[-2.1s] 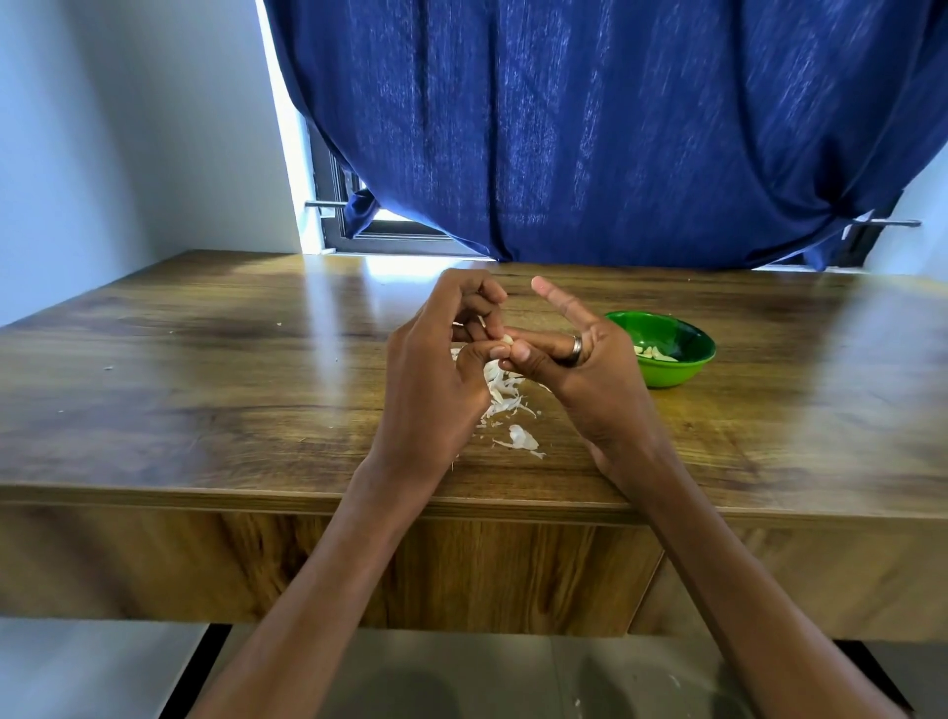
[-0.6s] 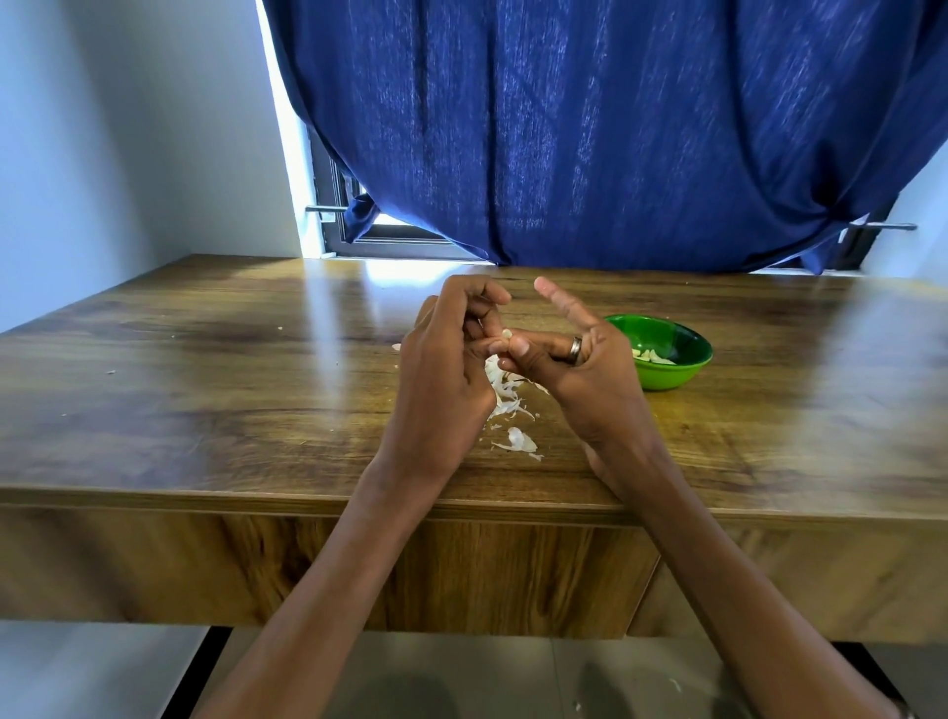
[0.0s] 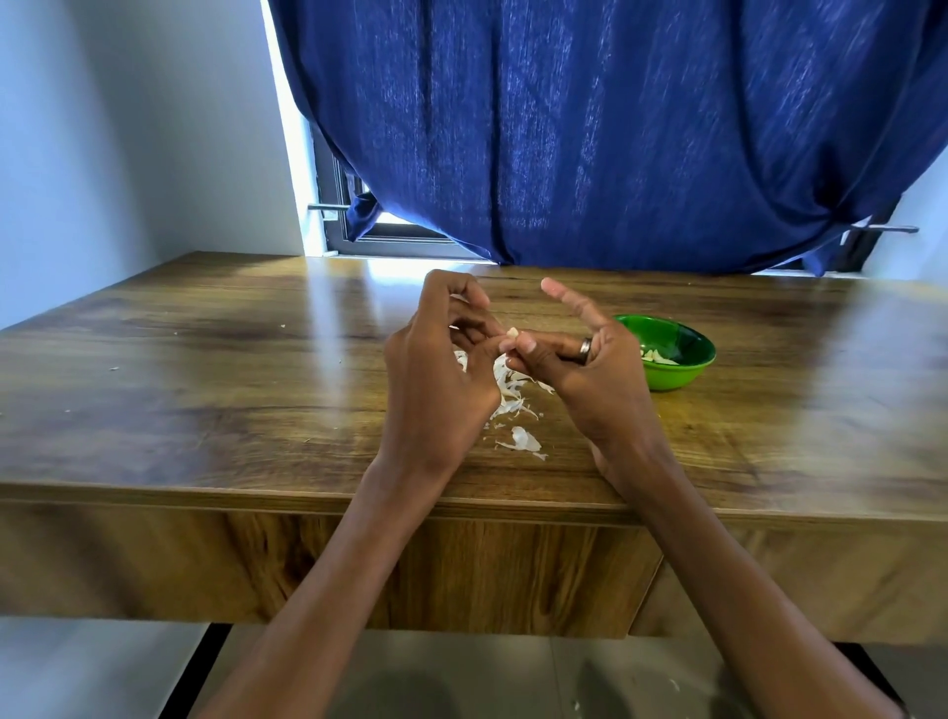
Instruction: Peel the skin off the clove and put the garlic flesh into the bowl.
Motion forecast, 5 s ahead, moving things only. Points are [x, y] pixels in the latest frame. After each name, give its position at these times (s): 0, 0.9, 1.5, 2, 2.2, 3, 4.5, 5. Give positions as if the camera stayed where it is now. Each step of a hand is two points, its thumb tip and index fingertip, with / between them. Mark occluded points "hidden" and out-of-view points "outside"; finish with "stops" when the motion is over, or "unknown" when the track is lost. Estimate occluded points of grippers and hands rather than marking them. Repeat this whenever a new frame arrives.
left hand: [511, 332]/[483, 301] [501, 337]/[474, 313] [504, 337]/[476, 295] [507, 338]/[472, 295] [506, 336]/[467, 300] [484, 334]/[467, 312] [499, 349]/[486, 317] [492, 353]/[478, 328]
right hand: [517, 341]/[545, 280] [515, 339]/[513, 326] [516, 344]/[509, 318] [509, 352]/[512, 326] [506, 353]/[510, 326] [508, 345]/[513, 327] [503, 360]/[505, 336] [503, 363]/[507, 347]

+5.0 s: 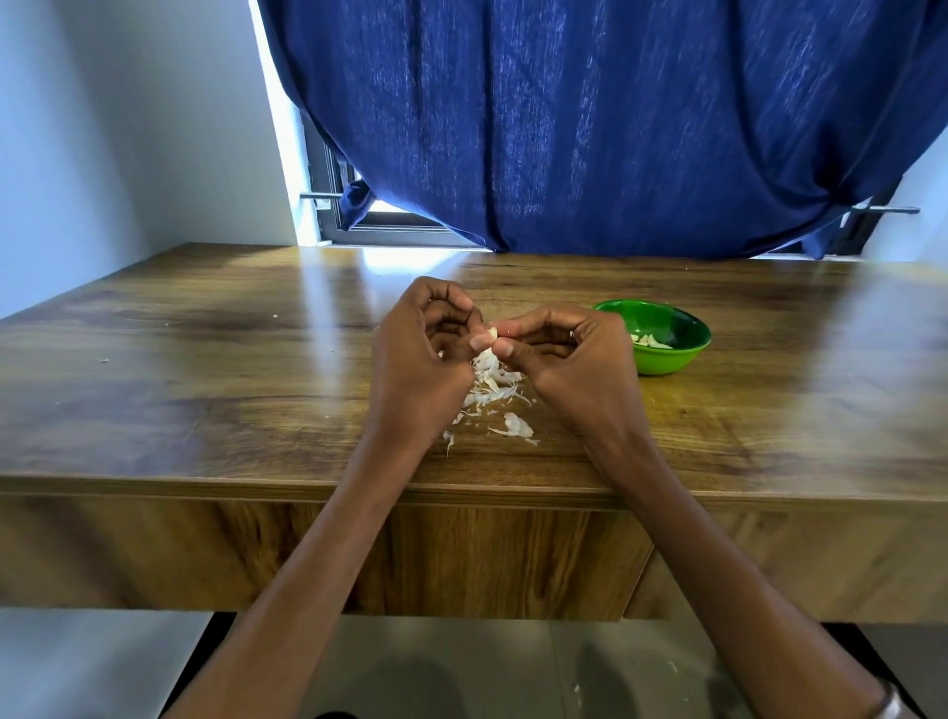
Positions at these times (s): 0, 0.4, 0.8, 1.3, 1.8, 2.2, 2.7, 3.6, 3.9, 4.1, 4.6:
left hand: [484, 339]/[469, 314] [483, 335]/[466, 301] [495, 337]/[466, 296] [482, 347]/[463, 307] [479, 342]/[467, 304] [484, 329]/[466, 277] [494, 316]/[454, 288] [482, 318]/[474, 305] [483, 327]/[479, 292] [482, 328]/[472, 298] [476, 327]/[474, 303]
right hand: [494, 349]/[498, 332] [492, 340]/[498, 323] [502, 340]/[501, 320] [496, 346]/[491, 335] [492, 342]/[490, 335] [503, 333]/[501, 316] [503, 329]/[506, 313] [503, 334]/[498, 318] [505, 333]/[501, 318] [502, 339]/[495, 327] [503, 335]/[495, 328]

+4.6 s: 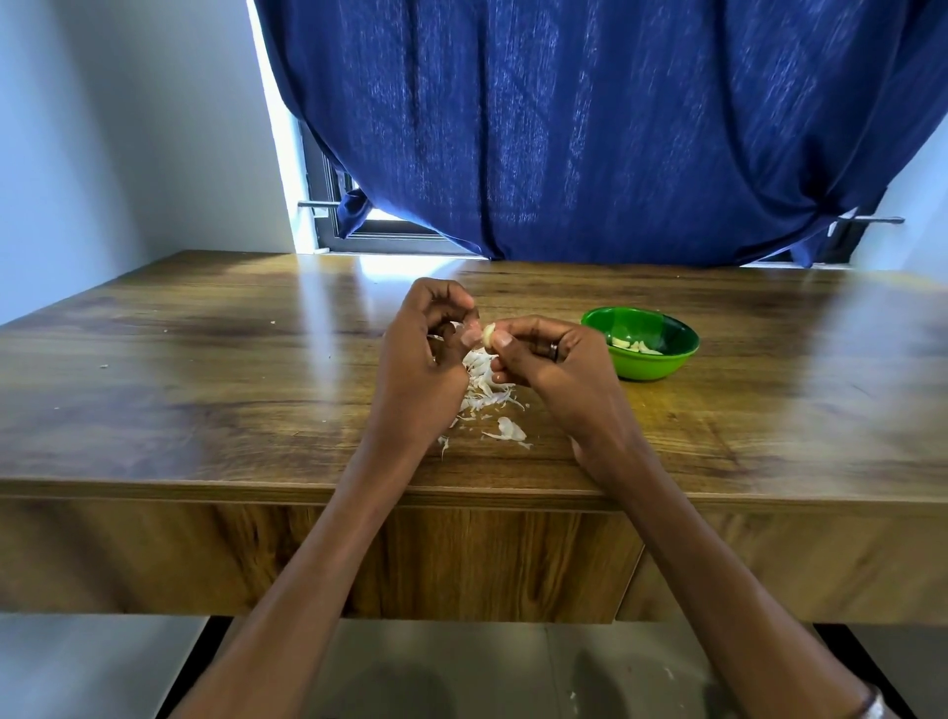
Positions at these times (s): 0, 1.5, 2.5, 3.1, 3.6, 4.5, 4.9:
left hand: [470, 333]/[468, 310] [476, 326]/[456, 295] [489, 352]/[468, 325] [486, 331]/[461, 296] [480, 330]/[460, 304] [481, 336]/[436, 305] [489, 333]/[444, 299]
right hand: [496, 342]/[489, 335] [507, 332]/[500, 332] [513, 325]/[497, 333] [513, 324]/[495, 336] [503, 334]/[498, 326] stops

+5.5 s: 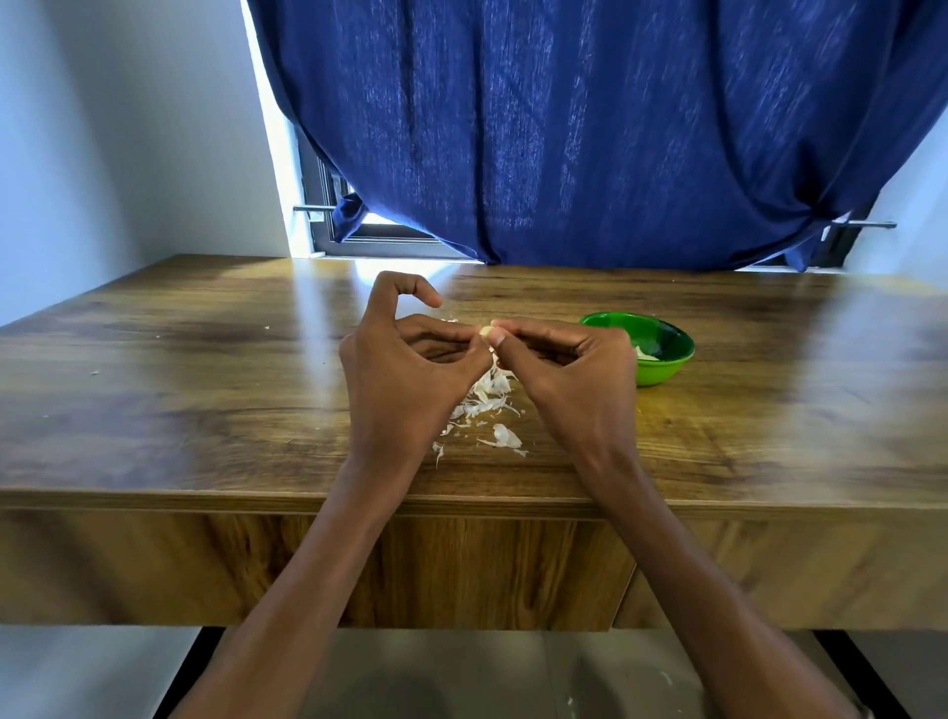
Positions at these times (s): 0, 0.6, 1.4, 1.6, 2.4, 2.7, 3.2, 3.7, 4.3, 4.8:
small garlic clove: [486, 332] [480, 338] [503, 329] [506, 325] [511, 323] [512, 330] [505, 327] [636, 321] hidden hidden
left hand: [494, 336]/[438, 304] [490, 339]/[440, 302] [479, 315]/[460, 281] [508, 340]/[466, 285] [439, 350]/[480, 348] [443, 341]/[484, 340] [434, 343]/[470, 360] [429, 375]/[479, 365] [334, 294]/[401, 313] [346, 290]/[411, 315]
right hand: [500, 336]/[508, 319] [490, 345]/[493, 329] [516, 332]/[511, 326] [520, 326]/[509, 331] [526, 322]/[505, 334] [518, 338]/[512, 321] [514, 338]/[520, 318] [640, 314]/[630, 312] [553, 305]/[534, 304] [482, 363]/[476, 356]

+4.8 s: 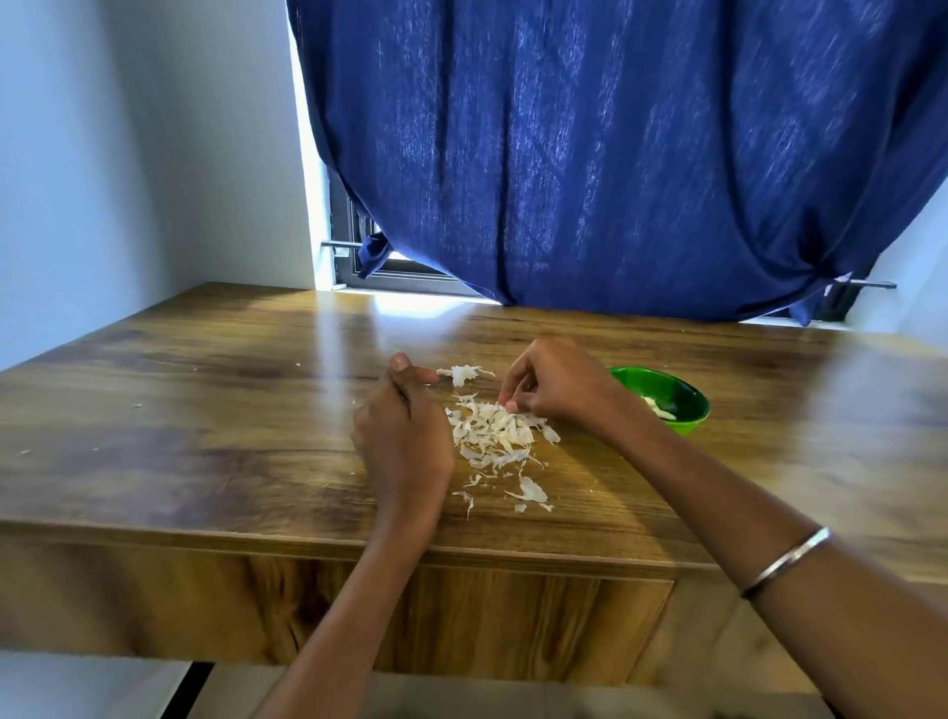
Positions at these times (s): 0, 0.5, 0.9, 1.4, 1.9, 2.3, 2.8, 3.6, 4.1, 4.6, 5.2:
slender garlic clove with papery skin: hidden [537, 437] [536, 437] [537, 382] [513, 392] [503, 400] [499, 386] [489, 376] [512, 383] [521, 378] [512, 392]
left hand: [391, 348]/[447, 370] [404, 358]/[448, 375] [404, 360]/[448, 375] [414, 367]/[450, 376] [507, 378]/[500, 371] [491, 399]/[493, 384] [490, 388]/[482, 378] [475, 379]/[473, 369] [516, 386]/[496, 358] [522, 383]/[511, 355] [489, 396]/[487, 384]
right hand: [505, 412]/[500, 405] [519, 396]/[513, 395] [527, 421]/[533, 406] [523, 368]/[526, 368] [522, 389]/[513, 371] [511, 397]/[505, 383] [488, 412]/[493, 396] [510, 383]/[501, 363] [515, 386]/[514, 372] [514, 382]/[521, 373] [517, 395]/[521, 399]

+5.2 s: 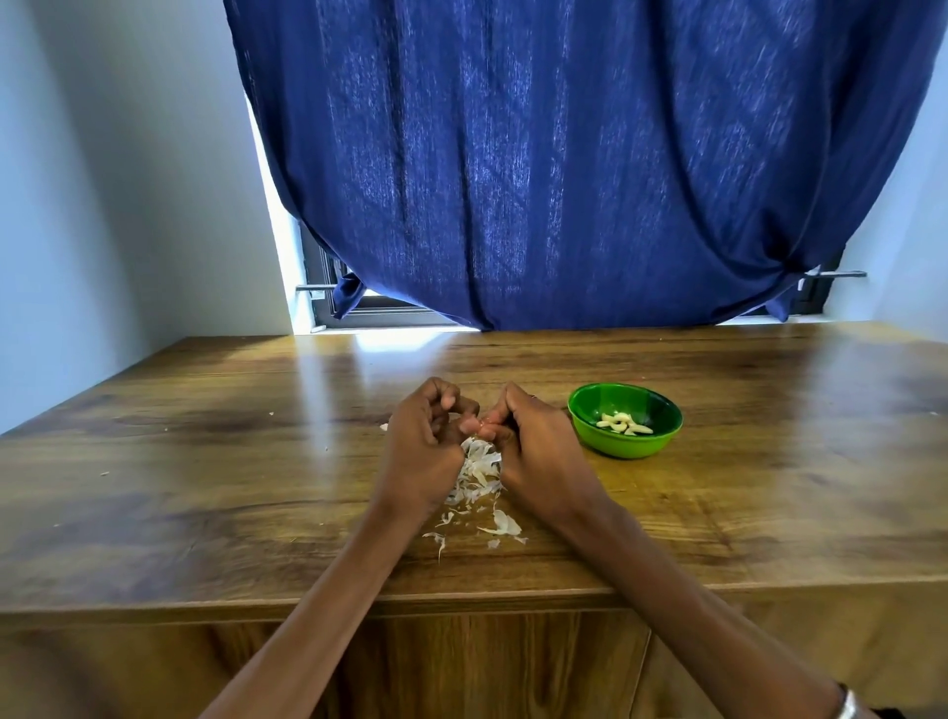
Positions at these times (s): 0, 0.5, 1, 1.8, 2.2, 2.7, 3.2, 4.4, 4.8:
slender garlic clove with papery skin: [480, 424] [472, 415] [473, 409] [490, 398] [485, 405] [488, 415] [476, 413] [476, 412] [478, 404]
left hand: [460, 430]/[454, 418] [455, 409]/[461, 387] [460, 402]/[459, 380] [444, 423]/[460, 394] [480, 407]/[470, 382] [464, 419]/[479, 385] [476, 407]/[466, 387] [453, 413]/[462, 402] [469, 398]/[458, 374]
right hand: [486, 426]/[489, 430] [483, 417]/[474, 415] [476, 417]/[479, 404] [496, 401]/[495, 391] [493, 407]/[489, 408] [490, 410]/[481, 420] [473, 425]/[475, 420] [477, 420]/[483, 427] [484, 410]/[484, 411]

